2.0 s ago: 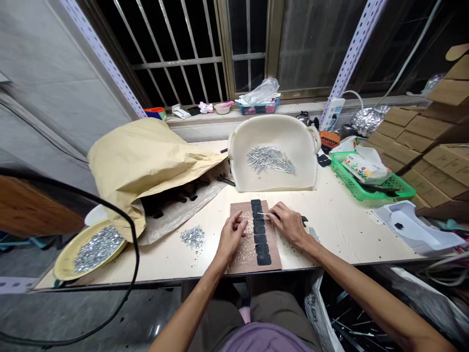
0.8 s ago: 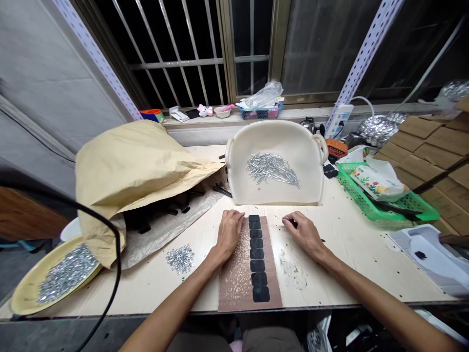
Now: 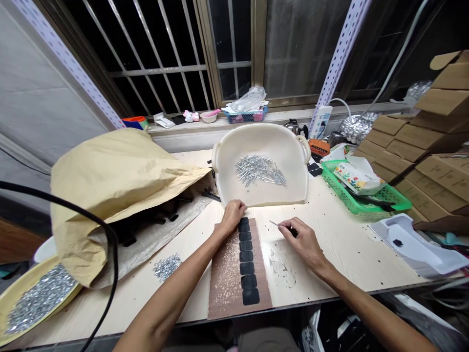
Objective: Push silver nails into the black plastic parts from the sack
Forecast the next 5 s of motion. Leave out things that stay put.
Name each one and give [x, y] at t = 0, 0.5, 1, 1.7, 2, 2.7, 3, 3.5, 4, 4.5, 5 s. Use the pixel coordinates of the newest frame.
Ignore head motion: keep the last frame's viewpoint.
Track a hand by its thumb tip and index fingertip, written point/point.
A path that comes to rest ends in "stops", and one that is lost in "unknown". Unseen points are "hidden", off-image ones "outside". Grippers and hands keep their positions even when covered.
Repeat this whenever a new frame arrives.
black plastic part with a nail: [292, 231] [280, 241] [269, 251] [272, 253] [273, 254] [272, 252] [272, 252] [266, 251] [274, 232] [283, 243] [279, 250]
left hand: [247, 207]/[247, 211] [249, 228]/[249, 230] [235, 238]/[237, 234] [237, 243]/[238, 243] [238, 243]/[238, 243] [241, 241]/[240, 243] [240, 243]/[239, 244] [242, 243]/[242, 244] [230, 239]/[233, 231] [186, 234]/[191, 230] [209, 236]/[212, 236]
right hand: [282, 228]/[280, 229] [263, 236]/[260, 232] [251, 245]/[249, 242] [249, 250]/[249, 248] [251, 248]/[253, 249] [250, 247]/[253, 246] [251, 248]/[251, 249] [251, 247]/[253, 252] [258, 230]/[259, 231] [271, 239]/[269, 237] [268, 250]/[263, 243]

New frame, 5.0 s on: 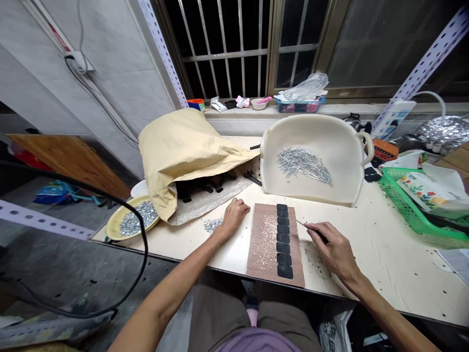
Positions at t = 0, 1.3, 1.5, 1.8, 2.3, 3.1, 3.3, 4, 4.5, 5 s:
black plastic part with a nail: [322, 237] [304, 239] [304, 238] [304, 239] [303, 239] [302, 239] [299, 239] [295, 235] stops
left hand: [251, 209]/[253, 210] [274, 218]/[273, 219] [275, 219]/[274, 219] [275, 220]/[274, 222] [273, 217]/[274, 219] [274, 219]/[274, 220] stops
right hand: [311, 233]/[306, 227] [289, 231]/[281, 224] [289, 232]/[282, 225] [288, 230]/[284, 227] [286, 228]/[283, 228] [284, 228]/[282, 227] [284, 227]/[281, 229] [284, 226]/[282, 235] [281, 226]/[279, 230] [281, 227]/[279, 232]

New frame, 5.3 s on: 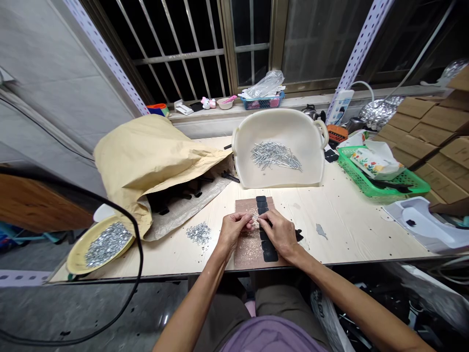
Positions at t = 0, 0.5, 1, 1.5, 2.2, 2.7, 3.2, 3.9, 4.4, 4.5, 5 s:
black plastic part with a nail: [277, 226] [277, 226] [271, 223] [273, 224] [275, 220] [290, 208] [288, 202] [289, 198] [290, 203] [292, 203] [285, 210]
left hand: [252, 214]/[253, 218] [252, 213]/[252, 215] [253, 215]/[253, 220] [248, 212]/[249, 219] [254, 210]/[255, 213] [250, 211]/[251, 205] [255, 208]/[256, 199] [254, 210]/[253, 199] [254, 208]/[254, 199] [255, 207]/[256, 199] [262, 209]/[264, 216]
right hand: [260, 219]/[260, 221] [260, 218]/[260, 222] [257, 220]/[258, 221] [262, 220]/[259, 221] [265, 217]/[264, 221] [277, 205]/[276, 207] [275, 201]/[276, 203] [274, 206]/[275, 208] [277, 201]/[277, 204] [277, 202]/[277, 205] [274, 209]/[274, 212]

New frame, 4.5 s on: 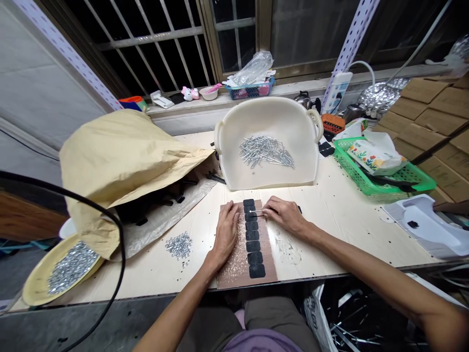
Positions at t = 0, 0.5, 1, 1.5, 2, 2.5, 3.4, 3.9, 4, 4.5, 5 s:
black plastic part with a nail: [281, 210] [272, 222] [268, 230] [246, 240] [252, 237] [262, 235] [258, 230] [271, 230] [267, 231] [261, 228] [280, 205]
left hand: [240, 217]/[242, 206] [245, 222]/[248, 228] [226, 227]/[227, 239] [201, 232]/[214, 233] [206, 230]/[219, 225] [222, 227]/[229, 226] [232, 222]/[236, 229] [234, 219]/[237, 227] [235, 219]/[238, 228] [238, 218]/[242, 223] [240, 223]/[240, 210]
right hand: [265, 210]/[266, 213] [259, 221]/[260, 223] [247, 232]/[242, 230] [224, 237]/[226, 235] [229, 232]/[232, 231] [239, 230]/[242, 229] [245, 227]/[247, 228] [248, 225]/[250, 226] [247, 224]/[249, 227] [248, 222]/[249, 228] [262, 205]/[264, 205]

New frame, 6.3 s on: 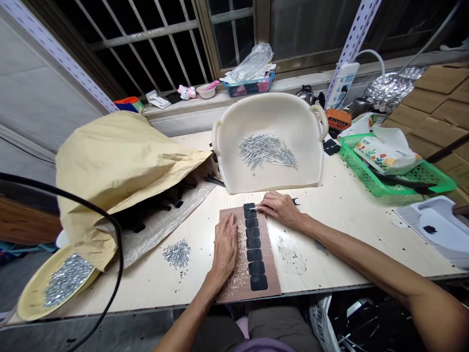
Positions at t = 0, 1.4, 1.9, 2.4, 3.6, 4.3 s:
bunch of black plastic parts: hidden hidden hidden [194, 188] [145, 220] [146, 220]
left hand: [236, 228]/[236, 213] [235, 231]/[236, 217] [232, 217]/[233, 202] [172, 207]/[184, 206] [147, 209]/[155, 212] [154, 207]/[160, 210]

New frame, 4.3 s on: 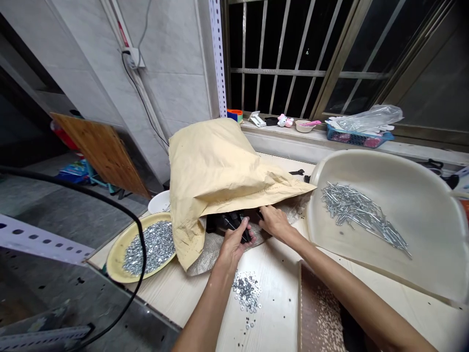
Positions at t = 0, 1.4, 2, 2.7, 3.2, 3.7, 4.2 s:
bunch of black plastic parts: [236, 225] [255, 221] [279, 232] [295, 234] [295, 236] [303, 242] [301, 238]
silver nail: hidden hidden hidden [376, 214] [337, 225] [324, 227] hidden
left hand: [250, 217]/[249, 221] [275, 228]/[272, 220] [294, 239]/[291, 237] [312, 248]/[303, 242] [313, 251]/[307, 247] [320, 257]/[312, 246] [320, 255]/[310, 245]
right hand: [263, 222]/[259, 213] [294, 236]/[291, 236] [373, 206]/[373, 200] [381, 216]/[375, 219] [347, 225]/[338, 227] [323, 233]/[321, 233] [351, 225]/[341, 219]

